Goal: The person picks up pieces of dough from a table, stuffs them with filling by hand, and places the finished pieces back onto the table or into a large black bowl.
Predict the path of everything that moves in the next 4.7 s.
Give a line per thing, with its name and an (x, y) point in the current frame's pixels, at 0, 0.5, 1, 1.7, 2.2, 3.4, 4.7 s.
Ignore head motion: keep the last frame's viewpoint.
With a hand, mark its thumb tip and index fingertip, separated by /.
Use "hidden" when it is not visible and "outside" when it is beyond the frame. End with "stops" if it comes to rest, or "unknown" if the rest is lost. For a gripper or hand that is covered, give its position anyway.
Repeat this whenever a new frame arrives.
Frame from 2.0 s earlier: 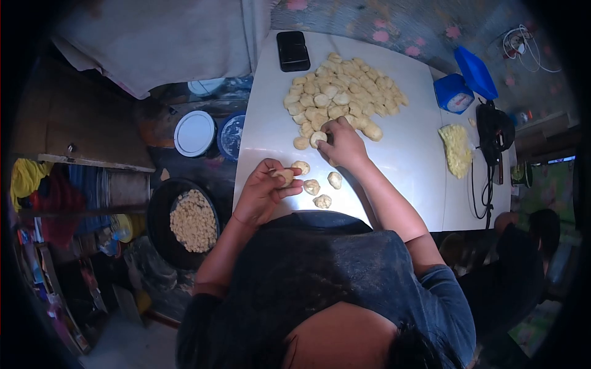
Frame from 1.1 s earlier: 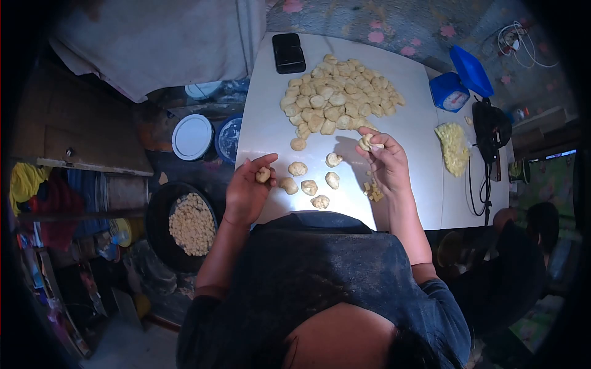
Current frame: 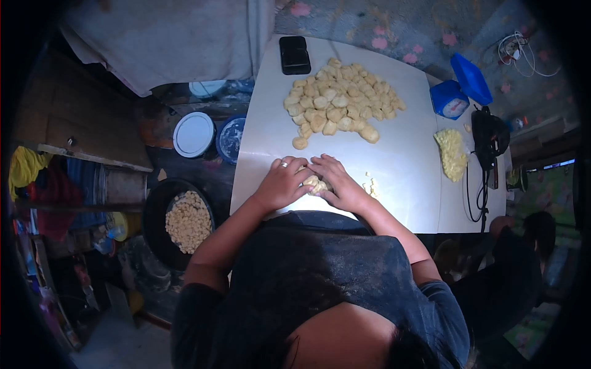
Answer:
bunch of stuffed dough balls: (316, 184) (285, 179) (148, 213) hidden hidden hidden hidden
pale dough ball: (300, 143) (300, 143) (300, 143) (300, 142) (298, 153) (275, 162) (291, 176)
pale dough ball: hidden hidden hidden hidden hidden (320, 112) (307, 160)
left hand: (309, 186)/(310, 171) (278, 149)/(301, 144) (130, 230)/(138, 213) (305, 165)/(306, 148) (290, 149)/(293, 144) (278, 163)/(285, 154) (300, 175)/(297, 165)
right hand: (318, 187)/(312, 163) (292, 195)/(286, 149) (300, 199)/(283, 157) (362, 171)/(368, 165) (332, 162)/(331, 156) (321, 107)/(323, 103) (368, 181)/(370, 176)

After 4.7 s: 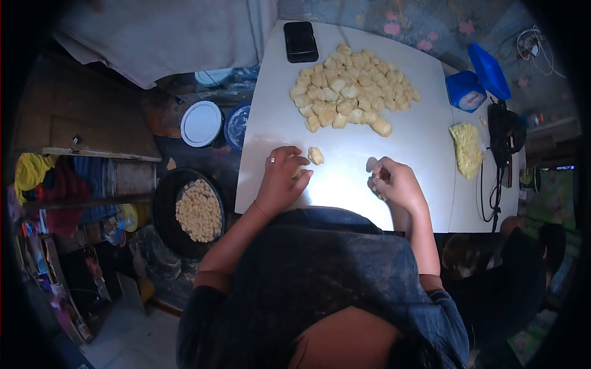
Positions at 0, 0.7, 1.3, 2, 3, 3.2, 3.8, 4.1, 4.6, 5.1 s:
pale dough ball: hidden hidden (298, 101) (290, 117) hidden hidden hidden hidden hidden (281, 183)
pale dough ball: hidden hidden (333, 87) (322, 94) (330, 181) stops
left hand: (307, 173)/(304, 162) (331, 159)/(335, 162) (297, 105)/(296, 102) (290, 118)/(295, 109) (289, 178)/(284, 172) (290, 172)/(285, 166) (323, 162)/(326, 159) (326, 158)/(328, 159) (328, 143)/(328, 146) (318, 128)/(316, 129)
right hand: (378, 179)/(382, 174) (338, 161)/(342, 150) (334, 97)/(333, 86) (331, 106)/(325, 92) (337, 170)/(332, 165) (333, 174)/(333, 169) (325, 188)/(331, 182) (330, 170)/(331, 159) (336, 142)/(335, 131) (340, 83)/(339, 74)

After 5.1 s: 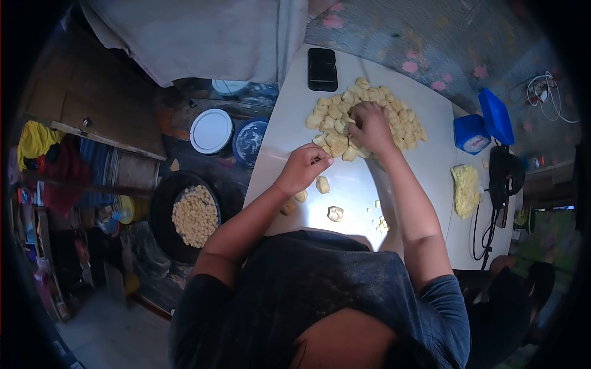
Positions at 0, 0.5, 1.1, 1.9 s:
pale dough ball: (354, 123) (383, 141) (355, 191) (354, 193)
pale dough ball: hidden hidden (366, 126) (348, 151)
left hand: (330, 160)/(328, 160) (340, 147)/(338, 147) (363, 125)/(367, 116) (340, 149)/(348, 138)
right hand: (356, 118)/(356, 109) (391, 140)/(387, 132) (359, 180)/(357, 174) (349, 154)/(354, 134)

